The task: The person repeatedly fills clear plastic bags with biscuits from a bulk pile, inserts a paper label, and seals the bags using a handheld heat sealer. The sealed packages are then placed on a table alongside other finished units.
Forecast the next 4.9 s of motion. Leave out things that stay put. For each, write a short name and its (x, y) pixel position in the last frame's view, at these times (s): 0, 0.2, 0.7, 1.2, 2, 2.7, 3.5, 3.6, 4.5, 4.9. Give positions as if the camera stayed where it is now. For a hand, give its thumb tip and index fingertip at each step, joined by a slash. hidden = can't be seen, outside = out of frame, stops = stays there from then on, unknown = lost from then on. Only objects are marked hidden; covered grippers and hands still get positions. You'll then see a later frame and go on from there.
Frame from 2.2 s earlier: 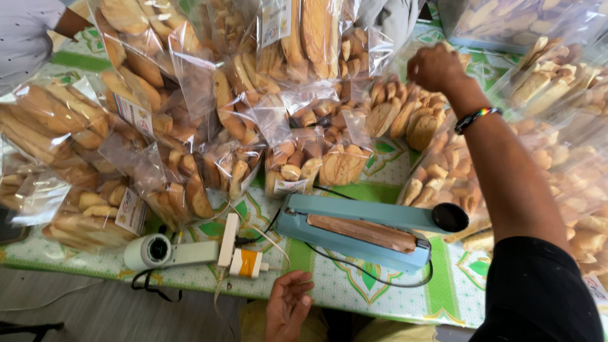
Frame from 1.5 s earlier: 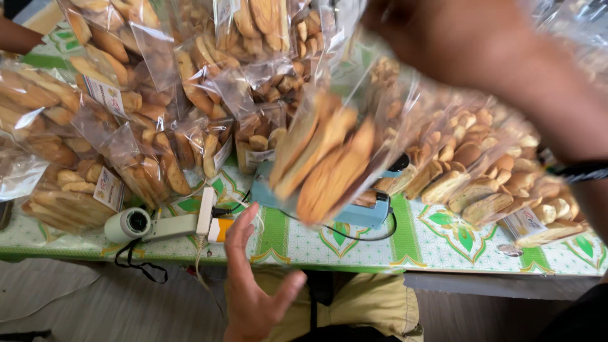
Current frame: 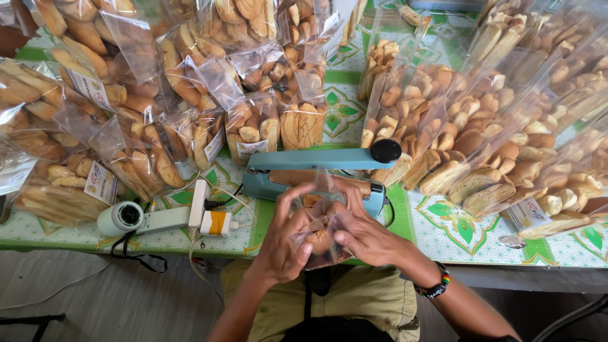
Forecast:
clear bag of biscuits: (321, 233) (321, 235) (319, 237) (330, 250) (327, 240) (329, 239) (332, 240) (333, 240) (345, 248) (337, 215)
left hand: (309, 241)/(307, 230) (299, 239)/(300, 225) (293, 219)/(309, 217) (297, 228)/(321, 228) (303, 215)/(319, 220) (325, 227)/(326, 219) (327, 226)/(308, 215) (327, 230)/(310, 222) (305, 235)/(339, 230) (301, 207)/(334, 204)
right hand: (338, 234)/(328, 216) (337, 229)/(326, 218) (332, 225)/(322, 219) (358, 239)/(345, 227) (341, 227)/(337, 220) (342, 228)/(343, 218) (337, 232)/(345, 199) (340, 236)/(334, 224) (355, 201)/(356, 201) (350, 178)/(350, 168)

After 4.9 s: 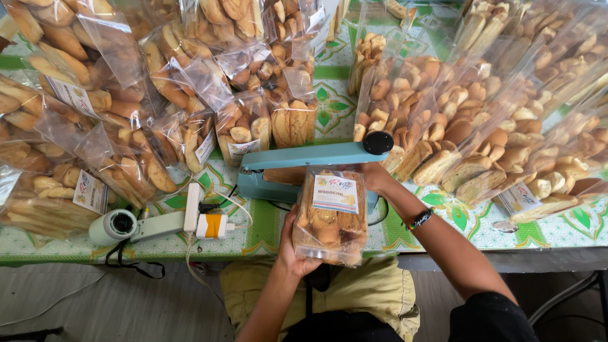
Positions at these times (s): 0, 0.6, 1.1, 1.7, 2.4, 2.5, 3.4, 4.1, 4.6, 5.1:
clear bag of biscuits: (332, 215) (333, 215) (322, 220) (316, 215) (315, 214) (315, 214) (316, 214) (315, 214) (315, 216) (313, 247)
left hand: (295, 209)/(329, 204) (294, 206)/(328, 203) (283, 210)/(317, 205) (277, 205)/(311, 202) (277, 203)/(311, 202) (277, 203)/(312, 202) (277, 203)/(312, 203) (277, 203)/(312, 202) (278, 204)/(313, 202) (272, 238)/(296, 228)
right hand: (343, 177)/(343, 166) (345, 174)/(342, 169) (327, 149)/(327, 143) (318, 162)/(316, 161) (316, 161)/(320, 166) (316, 161)/(320, 166) (319, 161)/(318, 162) (318, 160)/(318, 159) (317, 160)/(317, 157) (317, 189)/(312, 178)

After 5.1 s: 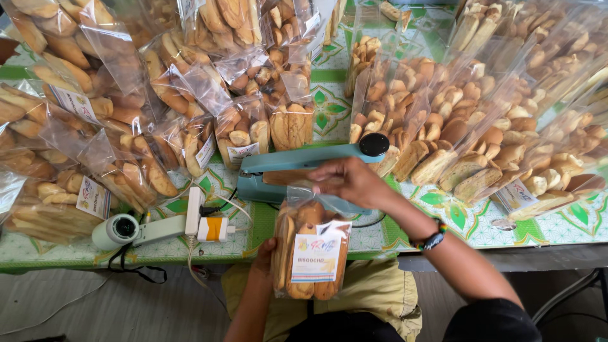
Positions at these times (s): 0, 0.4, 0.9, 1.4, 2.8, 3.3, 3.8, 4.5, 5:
clear bag of biscuits: (312, 249) (321, 228) (314, 232) (324, 228) (327, 201) hidden hidden hidden hidden
clear bag of biscuits: (376, 112) (376, 112) (376, 112) (376, 112) (376, 112) (376, 112) (376, 112) (376, 112) (407, 96)
left hand: (272, 241)/(295, 231) (286, 236)/(275, 183) (292, 219)/(294, 216) (331, 225)/(287, 180) (256, 229)/(254, 195) (243, 244)/(234, 228) (230, 254)/(220, 239) (241, 260)/(232, 243) (262, 250)/(255, 232)
right hand: (314, 191)/(309, 180) (324, 206)/(321, 201) (337, 218)/(335, 212) (319, 202)/(322, 195) (354, 128)/(339, 125) unknown

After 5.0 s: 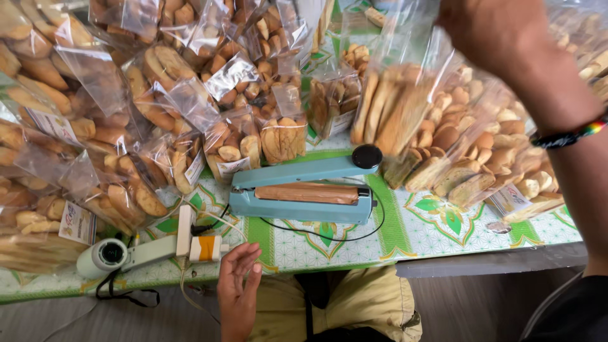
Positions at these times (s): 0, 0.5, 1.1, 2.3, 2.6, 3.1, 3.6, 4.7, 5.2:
clear bag of biscuits: (394, 105) (360, 174) (300, 236) (304, 248) (301, 249) (303, 248) (312, 261) (312, 251) (313, 251)
left hand: (257, 264)/(249, 245) (255, 255)/(259, 205) (311, 275)/(267, 222) (283, 239)/(288, 232) (284, 244)/(290, 237) (285, 242)/(288, 235) (285, 260)/(296, 251) (292, 236)/(298, 229) (306, 243)/(305, 234)
right hand: (435, 19)/(444, 17) (389, 64)/(382, 60) (340, 218)/(333, 199) (312, 242)/(314, 236) (315, 241)/(305, 231) (322, 236)/(319, 232) (334, 257)/(327, 249) (322, 230)/(321, 225) (326, 241)/(326, 236)

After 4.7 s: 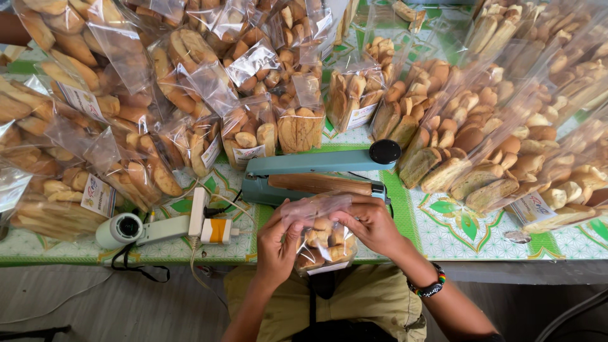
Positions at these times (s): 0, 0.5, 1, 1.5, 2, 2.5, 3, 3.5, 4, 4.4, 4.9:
clear bag of biscuits: (323, 237) (323, 238) (325, 237) (324, 247) (348, 259) (337, 213) (336, 215) (329, 221) (324, 212) stops
left hand: (303, 221)/(310, 215) (317, 230)/(316, 221) (314, 229)/(288, 224) (315, 239)/(294, 228) (314, 247)/(342, 244) (304, 200)/(337, 202) (304, 201)/(335, 202) (301, 207)/(329, 205) (294, 197)/(324, 200) stops
right hand: (333, 218)/(332, 213) (336, 230)/(336, 224) (331, 228)/(352, 208) (337, 248)/(324, 239) (356, 211)/(351, 204) (348, 174)/(348, 168) (359, 164)/(353, 158) (328, 163)/(329, 164) (325, 160)/(326, 160) stops

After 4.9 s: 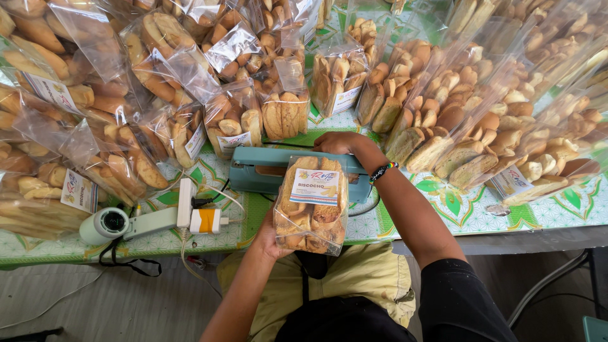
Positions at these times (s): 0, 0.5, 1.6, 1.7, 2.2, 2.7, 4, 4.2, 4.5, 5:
clear bag of biscuits: (312, 203) (312, 204) (310, 205) (310, 205) (309, 210) (311, 233) (321, 227) (320, 228) (321, 228) (319, 236)
left hand: (283, 191)/(309, 193) (283, 192)/(311, 194) (283, 193)/(309, 194) (282, 194)/(309, 195) (287, 199)/(313, 195) (283, 230)/(292, 192) (333, 224)/(282, 175) (329, 223)/(279, 176) (331, 225)/(283, 177) (325, 233)/(281, 180)
right hand: (313, 152)/(316, 150) (313, 153)/(315, 153) (309, 151)/(316, 151) (309, 150)/(317, 150) (304, 115)/(305, 105) (322, 185)/(317, 180) (316, 201)/(318, 193) (326, 213)/(331, 208) (318, 208)/(321, 210) (326, 226)/(326, 221)

